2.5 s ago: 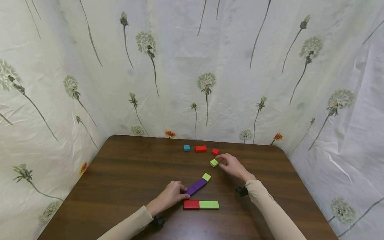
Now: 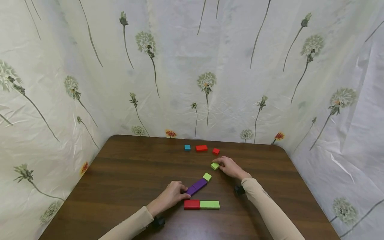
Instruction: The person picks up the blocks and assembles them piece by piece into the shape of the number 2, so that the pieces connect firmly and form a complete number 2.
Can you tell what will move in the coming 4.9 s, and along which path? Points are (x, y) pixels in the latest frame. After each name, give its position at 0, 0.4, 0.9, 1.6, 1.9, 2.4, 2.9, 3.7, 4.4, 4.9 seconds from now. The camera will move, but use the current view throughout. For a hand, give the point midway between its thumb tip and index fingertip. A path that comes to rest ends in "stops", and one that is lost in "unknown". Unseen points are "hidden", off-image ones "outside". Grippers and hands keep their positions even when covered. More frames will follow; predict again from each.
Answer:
right hand: (223, 163) (220, 164) (218, 166) (217, 167) (217, 167) (217, 167) (217, 166) (220, 163) (222, 158) (225, 153)

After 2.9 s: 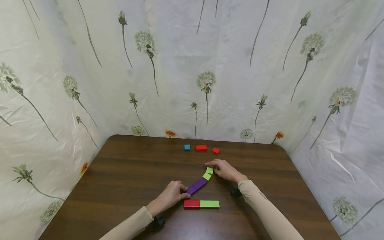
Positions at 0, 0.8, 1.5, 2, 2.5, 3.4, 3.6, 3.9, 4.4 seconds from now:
right hand: (217, 165) (220, 162) (221, 158) (224, 153) stops

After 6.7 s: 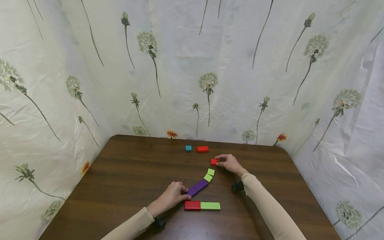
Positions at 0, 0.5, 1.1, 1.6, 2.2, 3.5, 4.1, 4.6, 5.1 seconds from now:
right hand: (222, 159) (220, 161) (220, 162) (219, 162) (218, 162) (218, 165) (220, 161) (217, 166) (218, 167)

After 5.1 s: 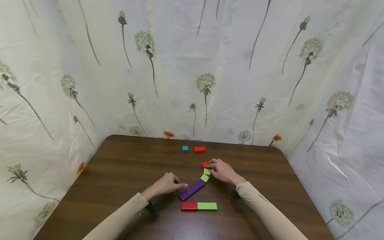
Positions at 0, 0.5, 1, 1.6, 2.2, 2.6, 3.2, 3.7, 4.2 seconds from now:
left hand: (192, 186) (185, 165) (192, 150) (200, 146) (205, 146) (204, 147) (204, 148) (205, 149) (204, 151)

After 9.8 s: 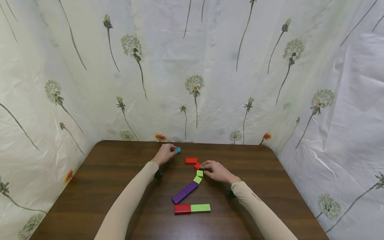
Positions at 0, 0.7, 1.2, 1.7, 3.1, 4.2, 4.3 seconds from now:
small blue square block: (178, 150) (178, 150) (178, 150) (178, 150) (178, 155) (181, 159) (181, 160)
left hand: (185, 149) (184, 147) (185, 148) (185, 148) (185, 154) (188, 158) (188, 158)

